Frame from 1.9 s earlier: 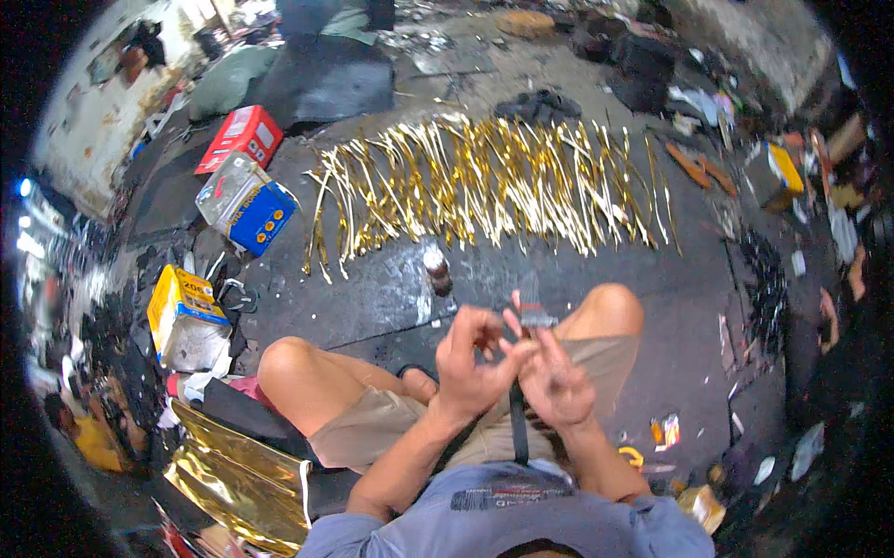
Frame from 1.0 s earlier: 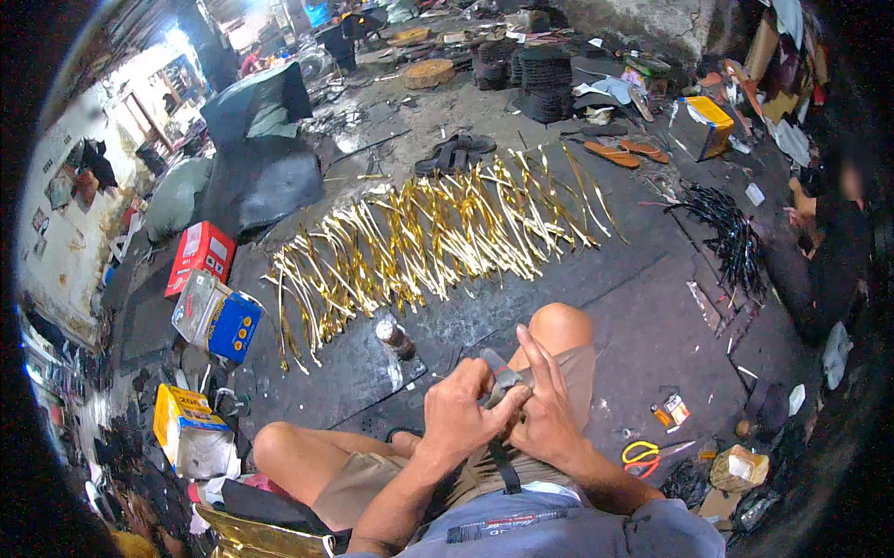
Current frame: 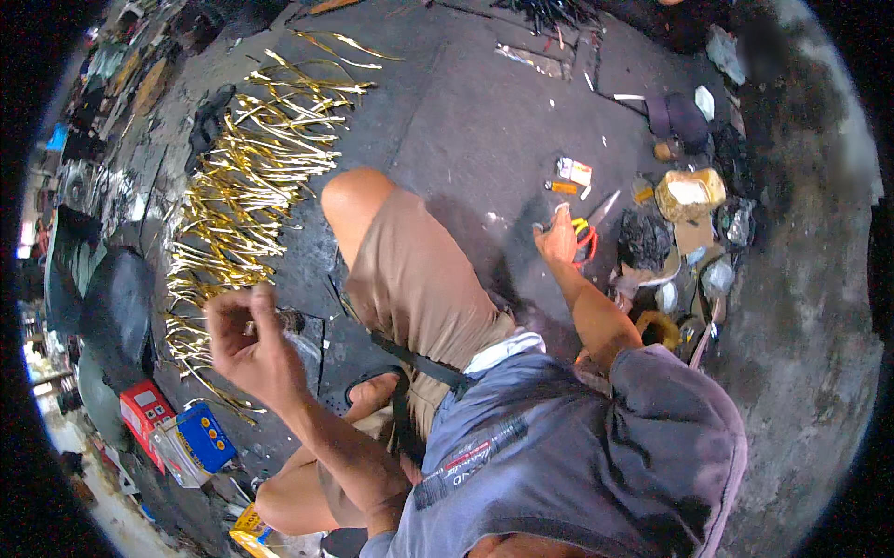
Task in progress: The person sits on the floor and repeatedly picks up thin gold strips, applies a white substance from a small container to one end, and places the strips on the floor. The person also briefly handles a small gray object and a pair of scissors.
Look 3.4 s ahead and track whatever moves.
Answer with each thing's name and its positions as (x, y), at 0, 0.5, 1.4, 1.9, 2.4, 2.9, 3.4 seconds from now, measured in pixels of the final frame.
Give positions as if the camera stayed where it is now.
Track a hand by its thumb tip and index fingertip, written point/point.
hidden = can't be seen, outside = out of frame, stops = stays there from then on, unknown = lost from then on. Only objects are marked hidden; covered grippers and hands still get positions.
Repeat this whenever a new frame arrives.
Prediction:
small gray sleeve with red band: (541, 229) (475, 165) (286, 287) (296, 293) (314, 276) stops
left hand: (256, 282)/(255, 304) (387, 255)/(368, 255) (319, 294)/(310, 295) (316, 285)/(319, 294) (348, 285)/(339, 293) (330, 280)/(305, 269) (354, 299)/(334, 298)
right hand: (539, 226)/(558, 208) (483, 170)/(488, 134) (309, 270)/(298, 214) (335, 282)/(324, 271) (343, 268)/(329, 215) (334, 238)/(318, 248) (321, 246)/(333, 180)

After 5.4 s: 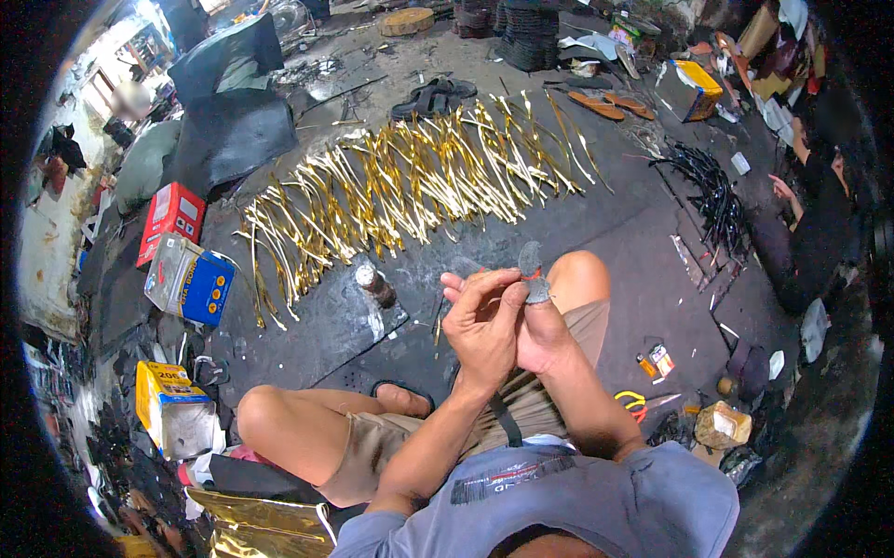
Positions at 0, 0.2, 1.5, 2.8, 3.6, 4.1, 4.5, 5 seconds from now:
left hand: (515, 286)/(514, 276) (504, 292)/(503, 283) (571, 321)/(576, 304) (546, 258)/(542, 246) (541, 266)/(540, 257) (334, 263)/(327, 235) (242, 436)/(249, 395) (289, 366)/(286, 366)
right hand: (520, 271)/(469, 272) (508, 278)/(465, 277) (572, 287)/(603, 266) (620, 481)/(636, 491) (663, 491)/(662, 490) (708, 366)/(710, 347) (601, 217)/(591, 199) (448, 176)/(445, 173)

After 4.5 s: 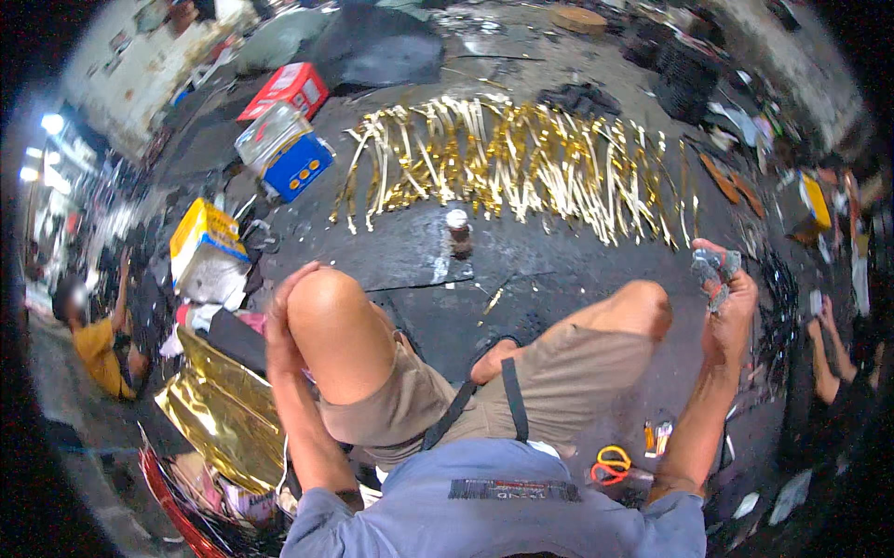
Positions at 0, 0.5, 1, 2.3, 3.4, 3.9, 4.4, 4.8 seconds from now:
thin gold strip: hidden hidden (352, 184) (383, 225) (374, 232) (383, 280) (400, 276) (400, 276)
left hand: (275, 293)/(303, 260) (340, 265)/(336, 264) (344, 222)/(334, 221) (371, 223)/(368, 223) (353, 228)/(353, 225) (297, 267)/(299, 269) (359, 217)/(352, 211) (421, 198)/(422, 193)
right hand: (705, 266)/(704, 246) (589, 165)/(586, 163) (581, 233)/(578, 231) (388, 239)/(385, 220) (399, 254)/(396, 237) (482, 303)/(476, 292) (507, 326)/(507, 317) (516, 303)/(511, 284)

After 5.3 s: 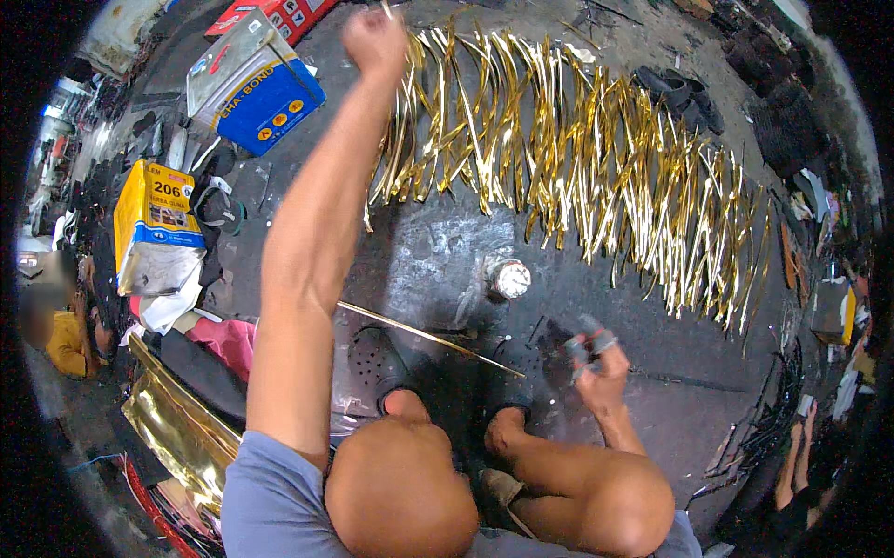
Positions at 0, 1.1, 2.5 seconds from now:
thin gold strip: (395, 98) (410, 299) (419, 314)
left hand: (372, 10)/(366, 15) (378, 300)/(379, 288) (276, 266)/(223, 264)
right hand: (569, 350)/(575, 324) (410, 333)/(414, 307) (531, 363)/(547, 324)

